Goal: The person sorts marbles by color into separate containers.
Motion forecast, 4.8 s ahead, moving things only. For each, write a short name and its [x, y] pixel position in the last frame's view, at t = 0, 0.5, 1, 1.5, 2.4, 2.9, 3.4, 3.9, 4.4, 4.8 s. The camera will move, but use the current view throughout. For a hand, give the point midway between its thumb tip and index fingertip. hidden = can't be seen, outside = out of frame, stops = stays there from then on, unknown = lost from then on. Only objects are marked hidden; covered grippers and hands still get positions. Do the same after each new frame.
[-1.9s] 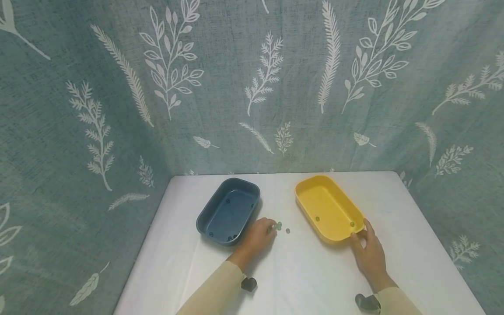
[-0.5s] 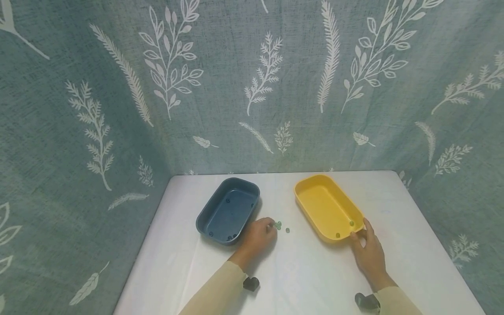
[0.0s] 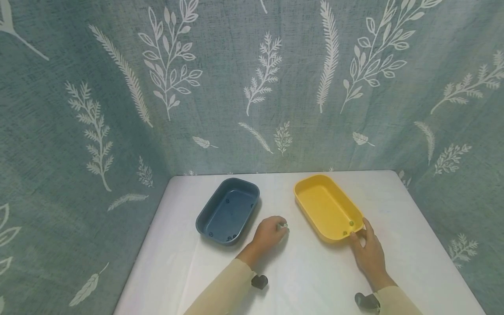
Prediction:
green glass marble: [281, 226] [294, 225] [306, 225] [316, 227] [323, 228] [331, 197] stops
left hand: [280, 224] [290, 223] [302, 224] [310, 225] [317, 228] [316, 229] [308, 226] [287, 225] [275, 225] [271, 224]

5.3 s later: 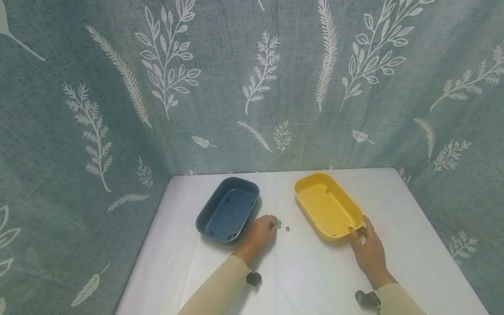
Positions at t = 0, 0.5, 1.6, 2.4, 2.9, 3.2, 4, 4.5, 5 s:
green glass marble: [275, 223] [272, 225] [273, 225] [284, 222] [296, 220] [303, 221] [313, 225] [317, 225] [320, 228]
left hand: [269, 222] [269, 223] [272, 223] [283, 220] [293, 219] [299, 221] [311, 224] [315, 226] [318, 229]

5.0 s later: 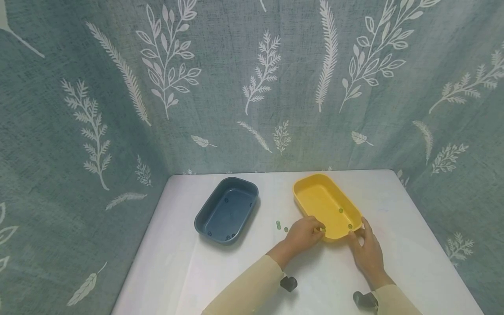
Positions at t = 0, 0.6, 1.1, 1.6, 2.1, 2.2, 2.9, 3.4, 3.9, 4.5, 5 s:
left hand: [317, 230] [319, 232] [314, 231] [299, 229] [280, 227] [277, 227] [273, 225] [274, 227] [274, 226] [276, 223] [281, 222]

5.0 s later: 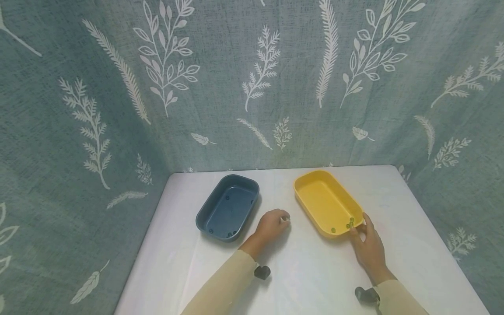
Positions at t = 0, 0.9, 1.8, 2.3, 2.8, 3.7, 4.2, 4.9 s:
green glass marble: [284, 219] [295, 219] [307, 220] [313, 220] [317, 222] [316, 224] [308, 198] [308, 198]
left hand: [282, 219] [293, 219] [305, 221] [311, 221] [315, 224] [317, 225] [313, 225] [284, 224]

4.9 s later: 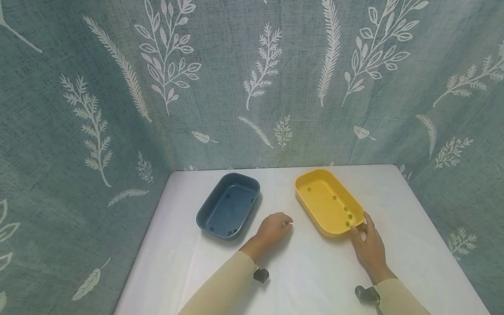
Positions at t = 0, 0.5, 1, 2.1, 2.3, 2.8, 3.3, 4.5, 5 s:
green glass marble: [279, 218] [279, 218] [279, 218] [276, 218] [275, 217] [278, 216] [284, 214] [307, 215] [314, 216]
left hand: [285, 223] [273, 220] [272, 217] [275, 217] [275, 217] [276, 216] [281, 214] [304, 215] [310, 216]

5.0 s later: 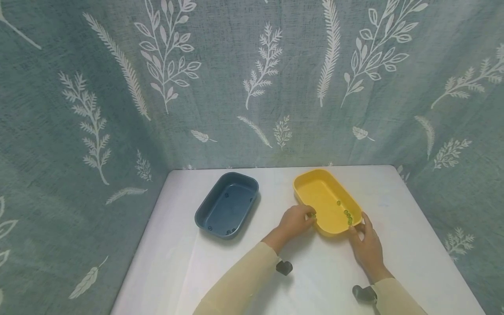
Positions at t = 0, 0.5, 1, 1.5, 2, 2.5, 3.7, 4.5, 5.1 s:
green glass marble: [313, 216] [314, 215] [315, 216] [343, 215] [343, 215] hidden hidden hidden hidden
left hand: [309, 215] [309, 215] [309, 215] [310, 215] [301, 215] [283, 219] [280, 223] stops

